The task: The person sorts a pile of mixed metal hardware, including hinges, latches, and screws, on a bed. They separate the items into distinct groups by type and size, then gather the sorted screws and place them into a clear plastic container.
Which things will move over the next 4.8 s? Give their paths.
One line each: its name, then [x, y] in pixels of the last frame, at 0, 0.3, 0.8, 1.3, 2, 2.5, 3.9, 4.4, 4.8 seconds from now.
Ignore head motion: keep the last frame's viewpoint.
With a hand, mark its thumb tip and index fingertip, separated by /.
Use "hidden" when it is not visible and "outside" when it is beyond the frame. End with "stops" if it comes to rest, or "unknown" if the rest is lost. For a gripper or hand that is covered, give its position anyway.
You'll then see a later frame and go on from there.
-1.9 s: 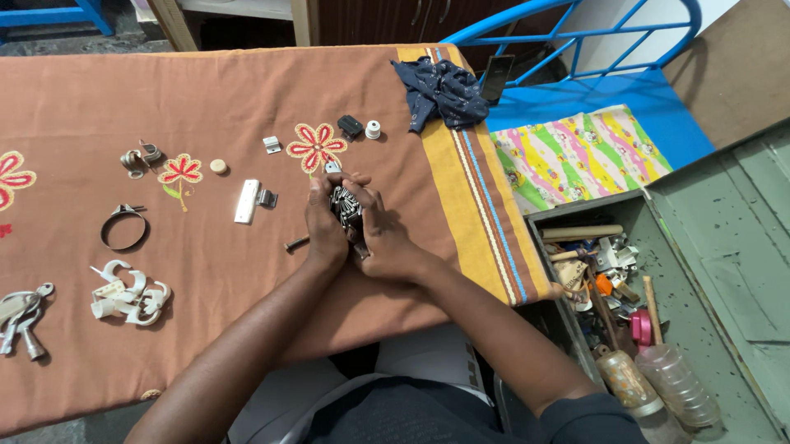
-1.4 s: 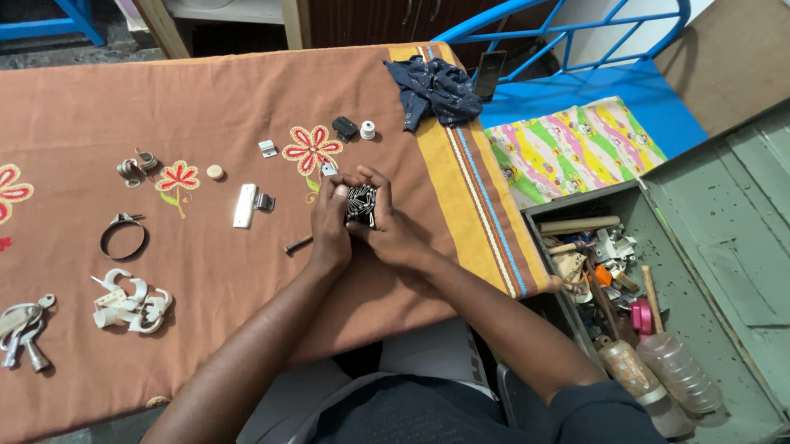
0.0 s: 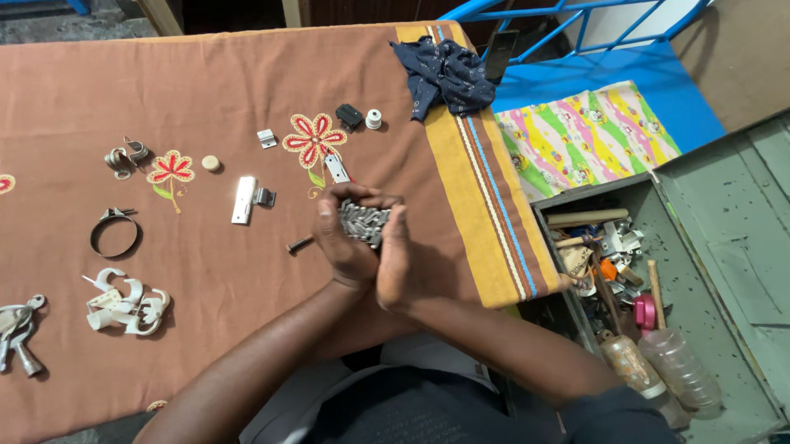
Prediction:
bunch of metal hinges: [363, 223] [434, 199] [444, 208] [451, 212] [446, 209] [439, 212] [379, 210] [355, 193] [351, 195]
clear plastic jar: [679, 368] [679, 368] [679, 368] [679, 368] [679, 368] [679, 368] [688, 371] [679, 376] [709, 366]
left hand: [323, 204]/[360, 196] [395, 174]/[432, 175] [415, 181]/[451, 188] [433, 242]/[466, 180] [452, 239]/[446, 163] [459, 226]/[454, 173] [396, 213]/[400, 214] [349, 209]/[364, 209] [342, 212]/[361, 209]
right hand: [409, 211]/[370, 207] [483, 191]/[439, 183] [480, 201]/[449, 193] [480, 204]/[451, 196] [501, 198]/[443, 180] [517, 201]/[454, 178] [632, 370]/[680, 346] [617, 368]/[638, 341] [657, 376]/[695, 362]

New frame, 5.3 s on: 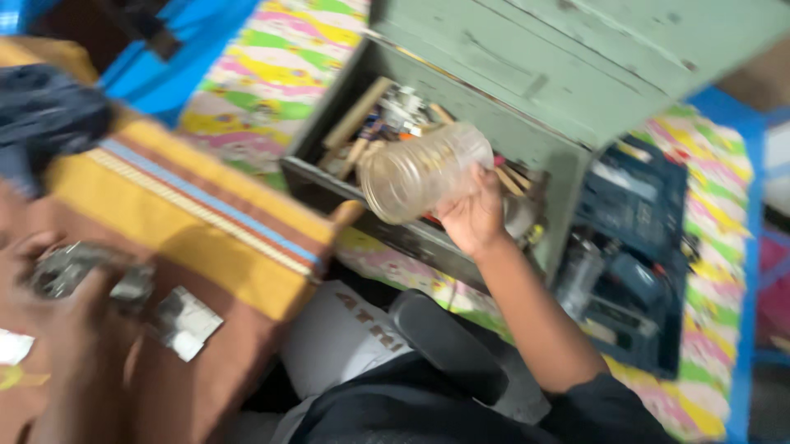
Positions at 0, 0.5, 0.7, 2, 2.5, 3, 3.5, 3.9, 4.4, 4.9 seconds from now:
bunch of metal hinges: [84, 274] outside outside outside outside outside outside outside outside outside
clear plastic jar: [426, 171] [15, 443] outside outside outside outside outside outside outside outside
left hand: [110, 273]/[49, 245] outside outside outside outside outside outside outside outside outside
right hand: [477, 168]/[447, 142] [236, 238]/[162, 264] [97, 351]/[35, 417] [36, 399]/[9, 418] [28, 391]/[21, 356] outside outside outside [12, 421]/outside [83, 400]/[64, 439]

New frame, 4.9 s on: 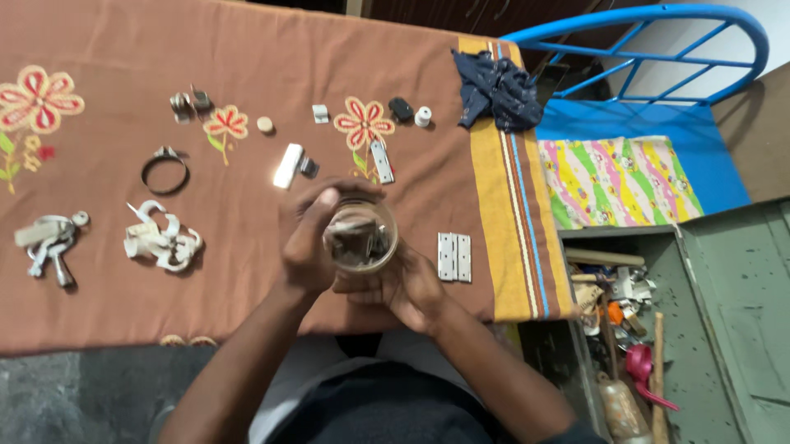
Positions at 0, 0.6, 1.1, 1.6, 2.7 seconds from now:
bunch of metal hinges: [359, 241] [397, 228] [389, 212] [374, 224] [383, 227]
clear plastic jar: [360, 241] [375, 221] [389, 212] [392, 222] [377, 227]
left hand: [331, 211]/[367, 202] [298, 182]/[338, 169] [324, 188]/[356, 183] [321, 190]/[353, 183] [353, 221]/[349, 203]
right hand: [396, 242]/[355, 243] [439, 205]/[403, 186] [436, 190]/[428, 161] [449, 194]/[423, 168] [433, 203]/[414, 181]

